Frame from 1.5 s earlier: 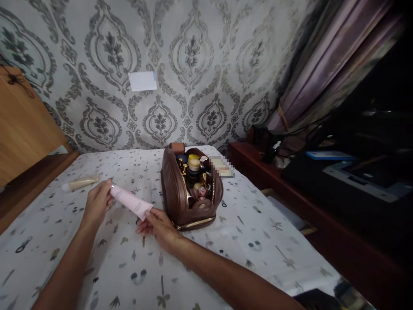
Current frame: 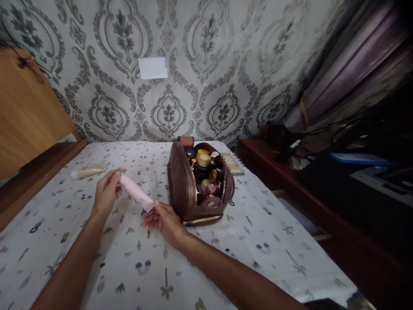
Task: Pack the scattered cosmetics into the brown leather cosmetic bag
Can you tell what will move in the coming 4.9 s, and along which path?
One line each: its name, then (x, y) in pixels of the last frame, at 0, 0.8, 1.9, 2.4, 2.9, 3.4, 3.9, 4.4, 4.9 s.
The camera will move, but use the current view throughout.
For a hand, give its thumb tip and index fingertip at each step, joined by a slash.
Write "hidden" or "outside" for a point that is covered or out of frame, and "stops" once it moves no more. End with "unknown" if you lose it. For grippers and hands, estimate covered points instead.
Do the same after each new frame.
pink tube with silver cap: (136, 191) (133, 189) (136, 194) (135, 197) (135, 198) (133, 197) (132, 197) (129, 199) (136, 196)
right hand: (156, 199)/(148, 212) (144, 212)/(144, 206) (143, 215)/(146, 207) (142, 215)/(145, 208) (149, 203)/(146, 209) (150, 201)/(147, 208) (145, 210)/(144, 211) stops

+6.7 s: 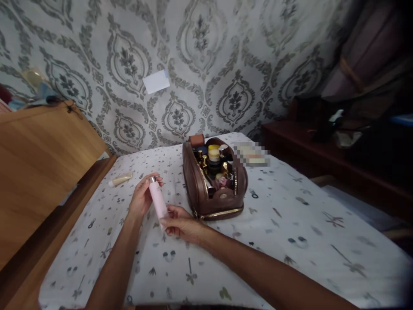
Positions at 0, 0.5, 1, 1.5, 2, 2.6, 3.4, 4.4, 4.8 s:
pink tube with silver cap: (159, 201) (158, 203) (156, 196) (184, 216) (216, 235) (239, 153) (210, 156) (206, 163) (205, 164)
left hand: (150, 178)/(156, 174) (152, 191)/(158, 182) (159, 202)/(162, 191) (176, 226)/(184, 211) (184, 228)/(192, 211) (173, 194)/(177, 194) (180, 200)/(184, 200) (181, 204)/(186, 204) (182, 205)/(187, 206)
right hand: (160, 221)/(160, 214) (157, 227)/(166, 216) (160, 213)/(159, 211) (198, 209)/(189, 194) (257, 250)/(238, 232) (257, 168)/(257, 160) (216, 162)/(215, 158) (216, 167)/(210, 162) (214, 169)/(211, 167)

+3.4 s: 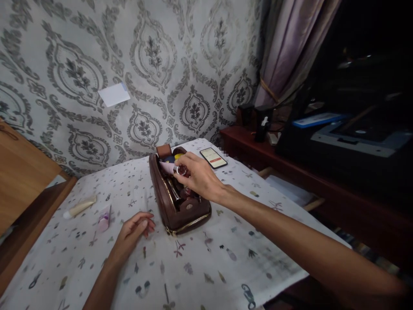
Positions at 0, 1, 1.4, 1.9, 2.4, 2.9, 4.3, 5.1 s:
pink tube with silver cap: (171, 168) (169, 175) (169, 176) (172, 182) stops
cream-yellow tube with white cap: (80, 208) (80, 208) (80, 208) (80, 208) (80, 208) (79, 209) (81, 202) (86, 200)
left hand: (148, 219)/(153, 218) (148, 223)/(155, 222) (149, 226)/(156, 223) (149, 226)/(155, 223) (136, 216)/(142, 214) (66, 205)/(69, 203) (69, 210)/(74, 214) (69, 206)/(76, 209)
right hand: (177, 173)/(175, 169) (178, 177)/(173, 174) (177, 180)/(175, 178) (176, 167)/(183, 177) (145, 258)/(154, 264) (120, 243)/(116, 245) (113, 233)/(115, 233) (115, 232)/(116, 233)

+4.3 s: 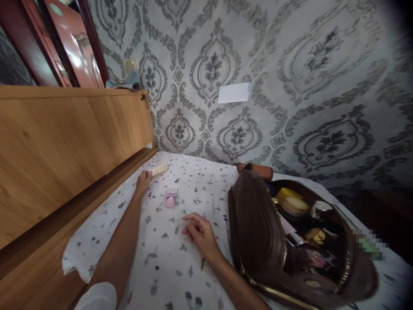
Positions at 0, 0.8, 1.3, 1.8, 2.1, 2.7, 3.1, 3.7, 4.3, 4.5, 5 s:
cream-yellow tube with white cap: (158, 171) (164, 171) (173, 176) (182, 192) (186, 199) (188, 201) (188, 201) (187, 198) (185, 199) (185, 202) (185, 204)
left hand: (151, 171)/(151, 176) (155, 170)/(155, 174) (164, 175)/(166, 172) (170, 185)/(177, 180) (174, 189)/(181, 184) (176, 188)/(182, 184) (176, 187)/(182, 183) (176, 185)/(181, 183) (177, 187)/(182, 182) (178, 188)/(183, 182) (183, 186)/(188, 181)
right hand: (184, 221)/(182, 221) (186, 222)/(182, 221) (190, 215)/(187, 214) (200, 210)/(193, 207) (198, 210)/(193, 214) (192, 213)/(191, 213) (191, 215)/(191, 211) (192, 214)/(193, 206) (198, 212)/(193, 205) (195, 213)/(194, 207) (190, 218)/(192, 208)

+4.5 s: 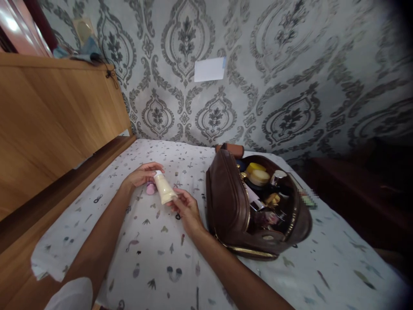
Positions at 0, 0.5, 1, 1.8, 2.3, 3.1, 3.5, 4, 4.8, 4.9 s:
cream-yellow tube with white cap: (164, 187) (164, 188) (166, 189) (171, 183) (172, 198) (166, 186) (164, 190) (183, 202) (246, 256) (249, 248)
left hand: (157, 173)/(162, 168) (161, 172)/(167, 166) (168, 179)/(176, 170) (174, 181)/(180, 174) (174, 198)/(181, 187) (160, 174)/(158, 172) (162, 173)/(160, 171) (181, 214)/(187, 198) (234, 264)/(251, 243) (242, 252)/(252, 232)
right hand: (173, 195)/(173, 190) (169, 201)/(172, 191) (166, 204)/(173, 192) (178, 193)/(179, 193) (180, 193)/(182, 190) (172, 198)/(176, 191) (162, 207)/(169, 194) (176, 231)/(189, 201) (289, 294)/(277, 278) (289, 295)/(278, 278)

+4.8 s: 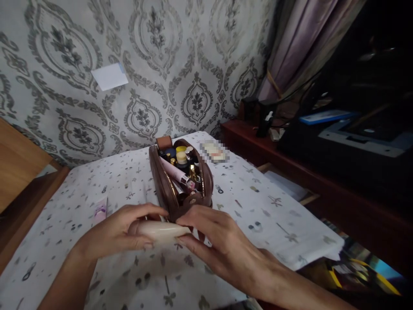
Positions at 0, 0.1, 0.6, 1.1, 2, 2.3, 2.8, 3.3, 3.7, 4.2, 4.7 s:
cream-yellow tube with white cap: (158, 230) (159, 223) (182, 200) (182, 157) (178, 161) (179, 161) (179, 165) (178, 165) (179, 166) (177, 162) (177, 163)
left hand: (155, 241)/(168, 216) (156, 228)/(166, 207) (159, 195)/(160, 171) (151, 184)/(153, 182) (153, 186)/(154, 185) (153, 187)/(154, 186) stops
right hand: (180, 237)/(175, 232) (184, 237)/(178, 230) (188, 209)/(182, 195) (190, 165)/(182, 152) (184, 165)/(181, 162) (185, 165)/(186, 162) (184, 167)/(188, 167) (184, 167)/(185, 163) (184, 170)/(182, 160) (186, 166)/(183, 162) (187, 168)/(184, 168)

